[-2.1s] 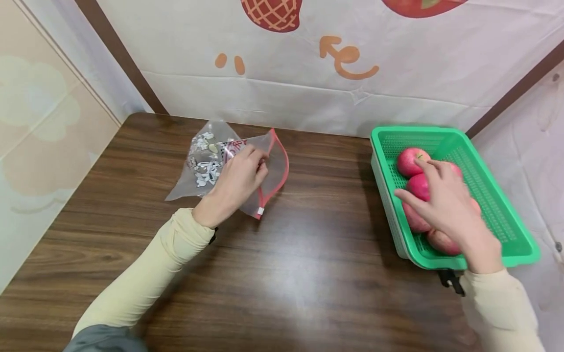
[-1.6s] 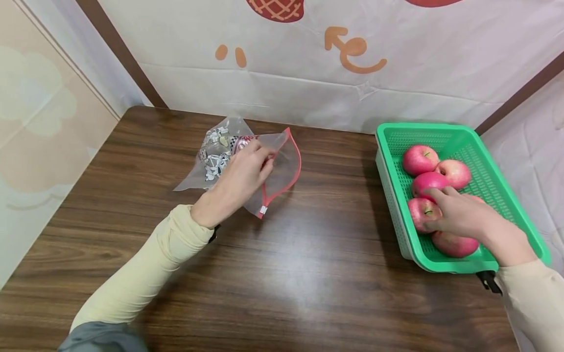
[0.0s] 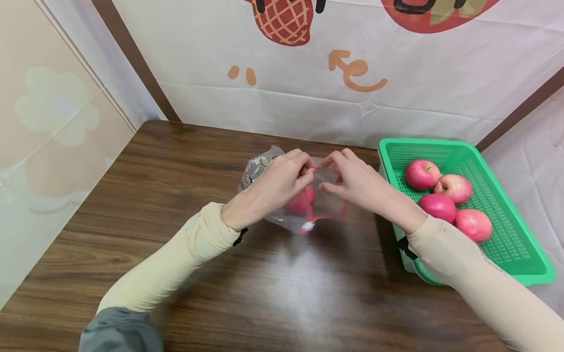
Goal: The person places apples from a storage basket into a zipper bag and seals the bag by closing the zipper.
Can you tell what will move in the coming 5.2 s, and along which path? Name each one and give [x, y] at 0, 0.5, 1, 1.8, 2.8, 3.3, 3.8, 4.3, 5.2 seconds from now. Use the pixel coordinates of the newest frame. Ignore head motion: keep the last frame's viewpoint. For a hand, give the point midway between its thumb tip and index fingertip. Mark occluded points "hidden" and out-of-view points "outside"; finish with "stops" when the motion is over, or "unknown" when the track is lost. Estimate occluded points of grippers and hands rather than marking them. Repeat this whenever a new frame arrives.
clear zipper bag with red seal: [289, 191] [276, 190] [275, 188] [275, 190] [272, 192] [276, 194] stops
dark red apple: [437, 208] [437, 208] [427, 206] [430, 186] [312, 178] [302, 197] stops
left hand: [299, 172] [290, 176] [292, 178] [291, 176] [287, 169] [290, 171] [292, 174] stops
right hand: [312, 176] [403, 156] [408, 198] [408, 182] [295, 175] [291, 167] [335, 162] [399, 157] [398, 172]

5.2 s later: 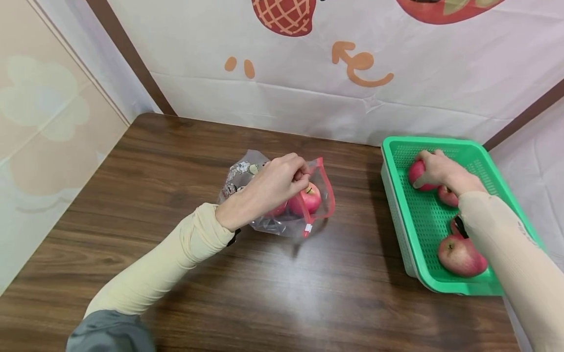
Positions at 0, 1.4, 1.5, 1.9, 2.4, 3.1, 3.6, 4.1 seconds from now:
clear zipper bag with red seal: [277, 196] [277, 195] [277, 195] [278, 194] [279, 194] [279, 190] [285, 188] [291, 190]
dark red apple: [305, 198] [305, 198] [305, 198] [305, 198] [305, 198] [305, 198] [294, 201] hidden
red apple: [424, 175] [322, 177] [318, 179] [303, 194] [303, 194] [303, 194] hidden hidden
pale pink apple: [450, 195] [450, 195] [450, 195] [450, 195] [450, 195] [458, 186] [395, 169] [332, 172]
left hand: [291, 179] [294, 170] [293, 168] [293, 168] [293, 172] [297, 164] [299, 154] [312, 147]
right hand: [403, 172] [306, 173] [303, 173] [318, 161] [429, 165] [440, 175] [379, 158] [316, 163]

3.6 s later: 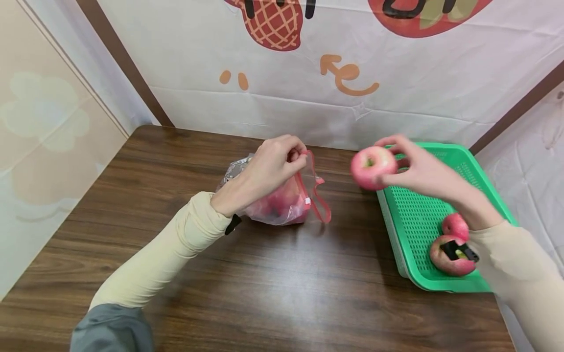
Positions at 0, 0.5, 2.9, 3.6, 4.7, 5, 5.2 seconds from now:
red apple: [259, 207] hidden [246, 212] stops
pale pink apple: [374, 168] [316, 173] [266, 183] stops
pink-red apple: [456, 228] [456, 228] hidden [462, 211] [309, 163] [307, 198] [307, 198]
left hand: [290, 159] [301, 152] [287, 143] stops
right hand: [365, 162] [305, 167] unknown

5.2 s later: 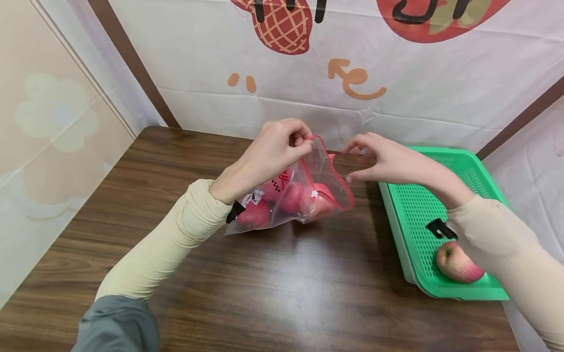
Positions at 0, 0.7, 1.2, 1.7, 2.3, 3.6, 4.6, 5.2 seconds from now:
large red-yellow apple: [460, 263] [460, 263] [459, 260] [457, 255] [433, 189] [313, 171] [300, 176] [300, 176]
right hand: [335, 167] [426, 218] [428, 244] [426, 251] [408, 189] [293, 171] [298, 199] [303, 195]

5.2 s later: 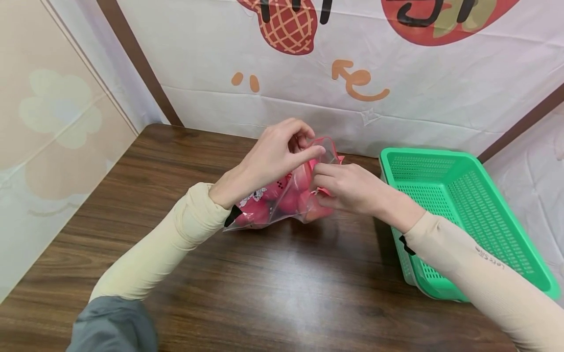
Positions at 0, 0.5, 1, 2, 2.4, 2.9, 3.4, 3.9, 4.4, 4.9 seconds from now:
clear zipper bag with red seal: [285, 191] [293, 191] [285, 181] [290, 173] [288, 170] [286, 158] [282, 157] [278, 156] [271, 162] [266, 184]
red apple: [253, 213] [258, 213] [263, 214] [248, 192] [252, 200] [248, 184] [245, 188] [243, 186] hidden hidden
dark red apple: [287, 200] [292, 195] [296, 190] [290, 205] [295, 205] [284, 191] [279, 190] [274, 183] [268, 178] hidden
red apple: hidden hidden hidden [281, 175] [281, 177] [274, 166] [275, 162] [277, 158] hidden hidden
pink-red apple: [314, 205] hidden hidden hidden [331, 176] [319, 164] [312, 165] [305, 163] [295, 163] hidden
large red-yellow apple: [304, 176] [307, 172] [311, 168] [316, 182] [308, 170] [291, 153] [272, 152] [247, 158] [246, 161] [242, 184]
left hand: [306, 148] [299, 184] [296, 154] [276, 113] [252, 102] [224, 92] [207, 94] [207, 92] [202, 141] [201, 189]
right hand: [306, 194] [305, 187] [306, 156] [296, 128] [314, 135] [338, 139] [357, 139] [343, 134] [319, 160] [310, 219]

